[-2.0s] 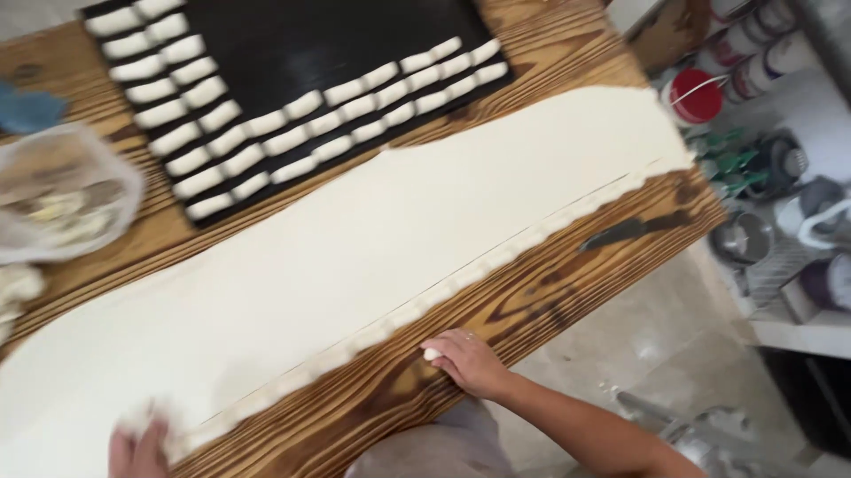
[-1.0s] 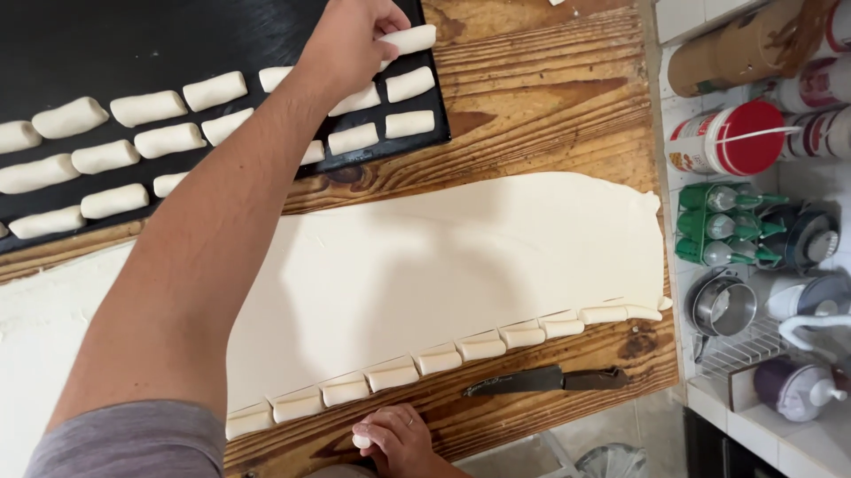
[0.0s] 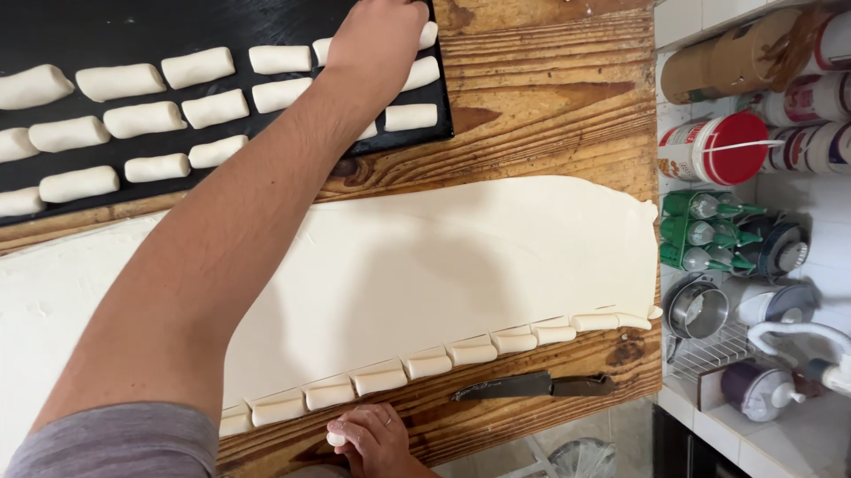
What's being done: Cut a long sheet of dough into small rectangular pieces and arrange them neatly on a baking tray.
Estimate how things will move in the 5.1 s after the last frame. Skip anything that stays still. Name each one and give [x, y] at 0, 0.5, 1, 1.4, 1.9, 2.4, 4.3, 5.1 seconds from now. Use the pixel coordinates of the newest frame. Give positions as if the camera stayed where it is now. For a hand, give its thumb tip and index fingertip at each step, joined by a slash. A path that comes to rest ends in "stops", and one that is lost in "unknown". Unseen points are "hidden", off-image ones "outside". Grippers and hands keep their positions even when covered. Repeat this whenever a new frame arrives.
small dough roll: [336, 437] [335, 435] [337, 436] [340, 435] [343, 409] [257, 466] [185, 463] [9, 34]
left hand: [384, 43]/[400, 45] [399, 54]/[395, 22] [375, 53]/[406, 43] [415, 32]/[419, 40] [141, 464]/[144, 464] outside outside outside
right hand: [336, 437]/[331, 423] [339, 429]/[331, 422] [338, 433]/[331, 423] [339, 439]/[334, 426] [339, 431]/[342, 401] outside/[253, 453] [154, 477]/[176, 444] [14, 40]/outside

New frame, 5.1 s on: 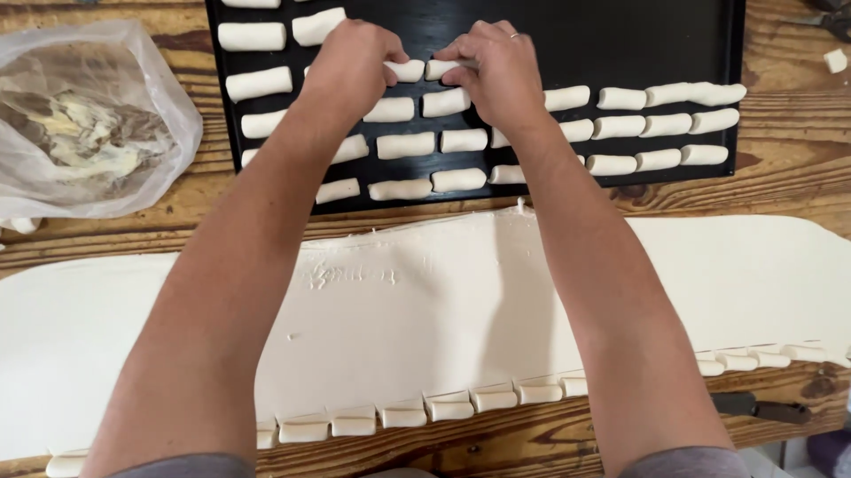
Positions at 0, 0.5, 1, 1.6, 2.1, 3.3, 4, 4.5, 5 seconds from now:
small dough roll: [69, 465] [69, 465] [89, 475] outside outside [516, 72] [505, 74] stops
small dough roll: [142, 462] [142, 462] outside outside outside [551, 68] [561, 77] stops
small dough roll: [202, 446] [202, 446] [202, 446] [202, 446] [202, 446] [202, 446] [202, 446] [209, 456] [275, 406]
small dough roll: [263, 437] [263, 437] [263, 437] [263, 437] [263, 437] [263, 437] [263, 437] [229, 452] [331, 403]
left hand: [366, 69]/[402, 64] [312, 434]/[321, 416] outside outside outside [502, 87]/[521, 58] outside/[273, 468] [204, 460]/[204, 447] outside/[74, 472]
right hand: [445, 73]/[437, 55] [363, 372]/[366, 338] outside outside outside [571, 72]/[563, 47] outside [237, 474]/[230, 468] outside

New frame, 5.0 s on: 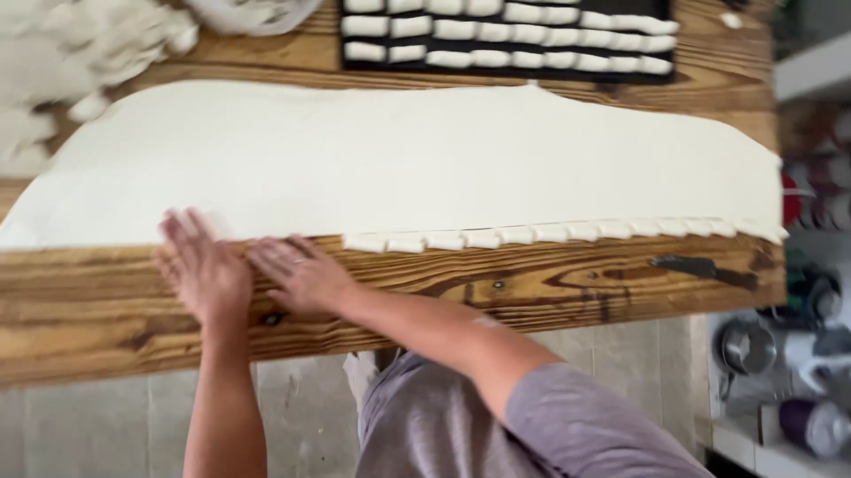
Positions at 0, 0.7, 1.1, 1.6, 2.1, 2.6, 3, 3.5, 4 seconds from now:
small dough roll: [348, 199] [441, 124] outside outside outside stops
small dough roll: [389, 209] [511, 150] outside stops
small dough roll: [366, 243] [366, 243] [366, 243] [366, 243] [366, 243] [365, 237] [351, 308] [401, 289] [431, 250]
small dough roll: [406, 243] [406, 243] [406, 243] [406, 243] [406, 243] [397, 235] [388, 302] [423, 271] [463, 256]
left hand: [222, 250]/[189, 218] [455, 131]/[445, 112] outside [594, 5]/outside [515, 283]/[520, 271] [389, 244]/[382, 219] [359, 313]/[359, 304] [411, 285]/[415, 291] [433, 263]/[426, 257]
right hand: [272, 296]/[254, 254] [548, 147]/[523, 145] outside outside [550, 254]/[539, 233] [410, 242]/[402, 217] [402, 301]/[402, 296] [417, 277]/[418, 260] [451, 282]/[443, 254]

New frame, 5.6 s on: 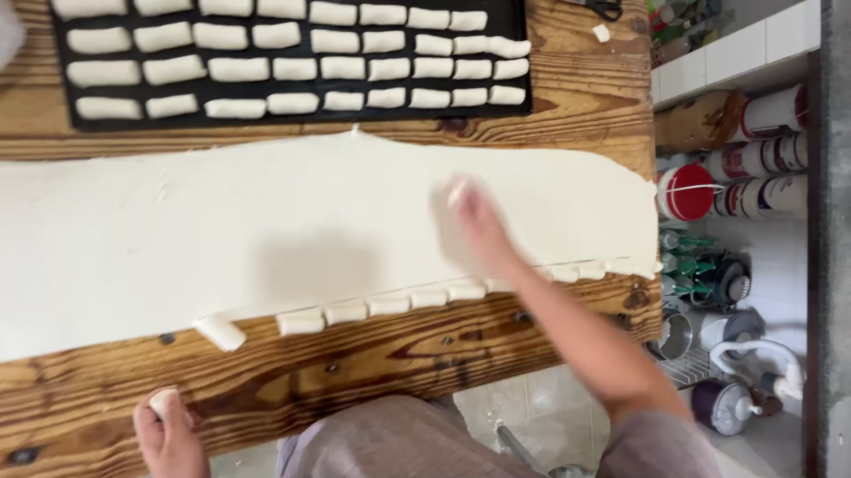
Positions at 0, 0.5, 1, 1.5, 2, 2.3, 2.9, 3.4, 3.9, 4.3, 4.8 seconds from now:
small dough roll: [164, 401] [180, 405] [195, 409] [148, 474] [140, 471] [133, 469] [126, 449] outside outside hidden hidden
small dough roll: [459, 194] [500, 21] [507, 23] stops
small dough roll: [221, 332] [221, 332] [221, 332] [219, 334] [239, 404] [256, 401] [294, 396] outside hidden hidden hidden
small dough roll: [346, 312] [346, 312] [346, 312] [346, 312] [346, 312] [346, 312] [346, 312] [346, 312] [346, 312] [346, 312] [325, 319]
right hand: [461, 194]/[452, 205] [497, 19]/[495, 12] [363, 227]/[362, 204] [211, 363]/[220, 334] [221, 424]/[204, 401] [233, 448]/[216, 396] [288, 397]/[285, 389] [284, 4]/outside unknown

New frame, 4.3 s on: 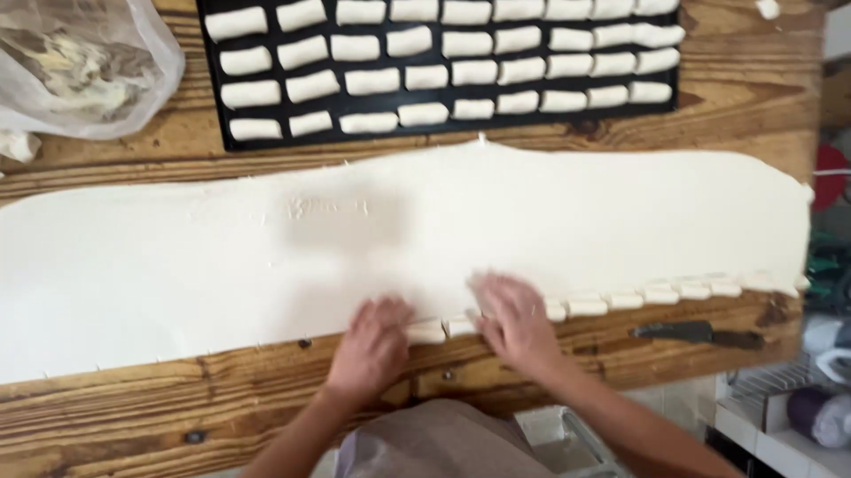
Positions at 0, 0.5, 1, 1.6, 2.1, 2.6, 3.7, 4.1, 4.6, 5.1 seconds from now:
small dough roll: [424, 332] [423, 330] [400, 314] [372, 295] outside hidden hidden hidden outside outside
small dough roll: [463, 327] [438, 332] [466, 321] [503, 307] outside hidden hidden hidden outside outside
small dough roll: [504, 318] [504, 318] [504, 318] [504, 318] [504, 318] [504, 318] [372, 400] [367, 418] [370, 405] [447, 162]
small dough roll: [553, 311] [553, 311] [553, 311] [553, 311] [553, 311] [553, 311] [492, 366] [488, 389] [487, 393] [608, 158]
left hand: [404, 334]/[415, 304] [421, 348]/[423, 331] [388, 350]/[378, 308] [376, 297]/[370, 300] outside [483, 74]/[474, 54] [362, 423]/[381, 403] [368, 434]/[369, 410] [377, 421]/[366, 389] [478, 178]/[455, 142]
right hand: [467, 313]/[469, 278] [443, 345]/[442, 330] [405, 368]/[408, 328] [510, 296]/[487, 284] outside unknown

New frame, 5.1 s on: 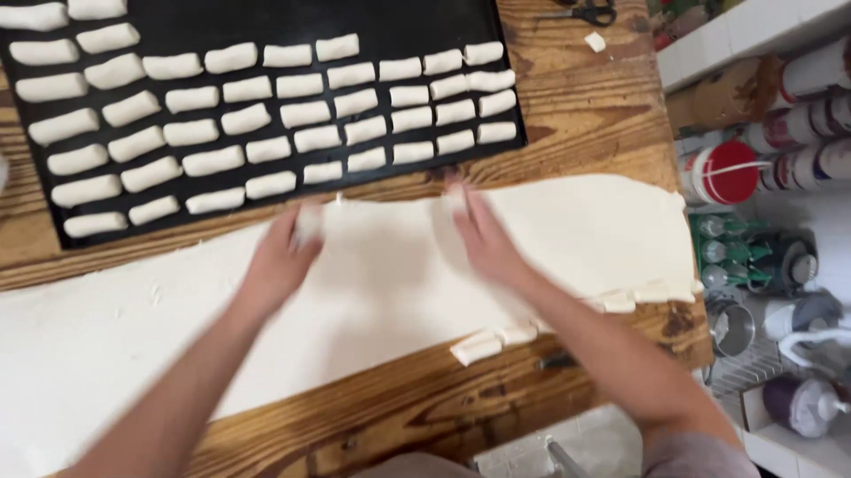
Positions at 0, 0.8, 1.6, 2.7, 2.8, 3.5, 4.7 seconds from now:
small dough roll: [307, 223] [397, 35] [383, 43] stops
small dough roll: [459, 199] hidden [428, 37] stops
small dough roll: [476, 348] [476, 348] [477, 349] hidden hidden [346, 424] [311, 448]
small dough roll: [517, 333] [517, 333] [495, 349] [444, 416] [442, 418] [510, 43] [475, 51]
left hand: [325, 238]/[305, 204] [372, 80]/[389, 61] [460, 365]/[470, 349] [373, 398]/[350, 360] [371, 416]/[347, 380] [351, 416]/[350, 406] [318, 443]/[321, 441]

